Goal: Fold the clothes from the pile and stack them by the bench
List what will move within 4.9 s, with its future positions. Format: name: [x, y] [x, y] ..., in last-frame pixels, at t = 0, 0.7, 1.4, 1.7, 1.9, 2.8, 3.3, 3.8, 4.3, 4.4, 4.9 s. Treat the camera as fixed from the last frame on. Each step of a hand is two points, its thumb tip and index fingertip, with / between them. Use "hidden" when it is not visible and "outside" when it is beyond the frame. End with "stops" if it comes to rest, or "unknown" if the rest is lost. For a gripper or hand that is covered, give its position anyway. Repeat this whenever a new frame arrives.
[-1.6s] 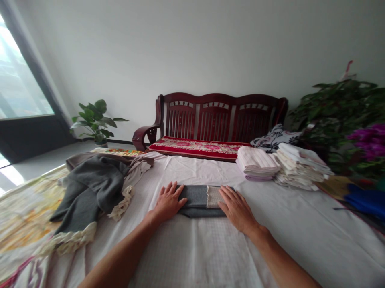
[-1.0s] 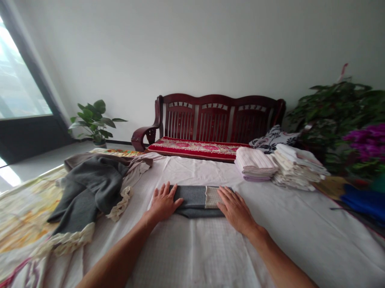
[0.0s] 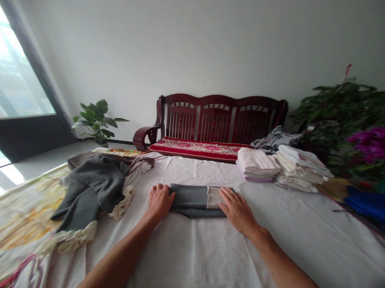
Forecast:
gray pants with flat cream cuffs: [199, 201] [199, 200] [200, 201] [200, 200] [201, 201] [201, 197] [217, 199] [216, 198] [219, 198] [220, 198] [224, 198]
left hand: [174, 192]/[169, 190] [173, 189]/[169, 178] [174, 190]/[166, 179] [174, 189]/[167, 180] [174, 190]/[167, 180] [185, 181]/[177, 170] [208, 182]/[204, 175] [211, 194]/[212, 182] [216, 202]/[213, 188] [218, 204]/[215, 189] [222, 208]/[219, 191]
right hand: [220, 203]/[218, 191] [220, 202]/[219, 191] [221, 202]/[218, 191] [221, 202]/[218, 191] [218, 202]/[217, 188] [199, 211]/[195, 198] [217, 194]/[206, 194] [221, 188]/[222, 180] [227, 195]/[225, 183] [228, 196]/[225, 184] [236, 197]/[230, 185]

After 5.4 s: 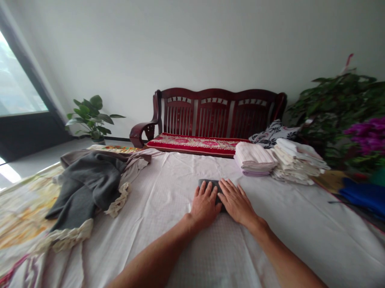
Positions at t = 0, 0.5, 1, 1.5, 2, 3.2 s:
gray pants with flat cream cuffs: [217, 192] [216, 195] [214, 194] [217, 195] [217, 191] [230, 199]
left hand: [221, 203]/[218, 187] [214, 194]/[205, 182] [208, 190]/[201, 175] [221, 192]/[218, 189] [213, 183]/[213, 182] [227, 212]/[223, 190]
right hand: [220, 195]/[217, 183] [221, 194]/[221, 182] [221, 194]/[224, 181] [223, 194]/[224, 180] [226, 190]/[231, 178] [226, 189]/[224, 186]

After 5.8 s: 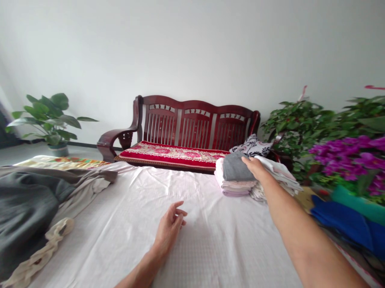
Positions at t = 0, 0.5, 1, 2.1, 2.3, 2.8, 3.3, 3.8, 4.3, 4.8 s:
gray pants with ruffled cream cuffs: [24, 210] [24, 210] [24, 210] [24, 210] [24, 210] [24, 210] [13, 221] [78, 216] [108, 231] [107, 230]
left hand: [184, 213]/[184, 203] [185, 214]/[186, 208] [185, 216]/[188, 214] [174, 229]/[181, 220] [138, 223]/[148, 214] [44, 214]/[25, 202] [34, 211]/[36, 198] [137, 266]/[154, 249] [90, 214]/[81, 198] [83, 214]/[87, 211]

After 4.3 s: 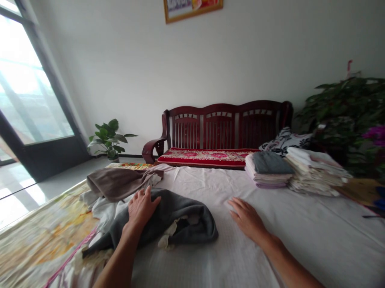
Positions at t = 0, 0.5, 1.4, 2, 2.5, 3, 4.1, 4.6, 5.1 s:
gray pants with ruffled cream cuffs: [162, 216] [162, 216] [182, 218] [219, 230] [217, 237] [220, 234] [215, 229] [219, 223] [217, 223]
left hand: [157, 196]/[150, 186] [154, 196]/[154, 195] [179, 200]/[172, 189] [217, 250]/[225, 236] [189, 205]/[191, 203] [211, 205]/[213, 204] [192, 194]/[191, 197] [167, 167]/[166, 165] [176, 205]/[180, 195]
right hand: [232, 210]/[227, 202] [232, 211]/[227, 202] [226, 215]/[220, 207] [261, 196]/[260, 193] [263, 197]/[253, 198] [260, 204]/[255, 200] [258, 199]/[254, 195] [258, 198]/[255, 194] [256, 210]/[250, 203]

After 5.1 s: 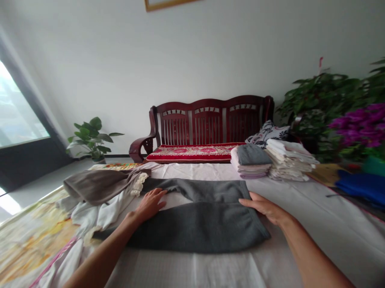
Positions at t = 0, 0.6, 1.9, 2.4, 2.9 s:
gray pants with ruffled cream cuffs: [205, 214] [218, 214] [216, 213] stops
left hand: [164, 202]/[168, 192] [158, 204]/[161, 201] [148, 205]/[150, 205] [149, 206]/[151, 206] [145, 204]/[147, 203]
right hand: [238, 200]/[233, 194] [256, 195]/[255, 196] unknown

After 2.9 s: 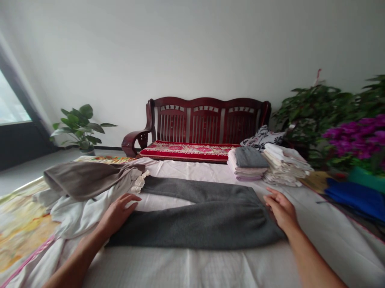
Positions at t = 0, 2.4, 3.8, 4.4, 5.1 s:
gray pants with ruffled cream cuffs: [208, 214] [208, 214] [209, 217] [204, 190] [210, 224]
left hand: [137, 203]/[140, 201] [148, 227]/[150, 231] [110, 230]/[118, 224] [137, 172]/[134, 167] [130, 230]/[134, 232]

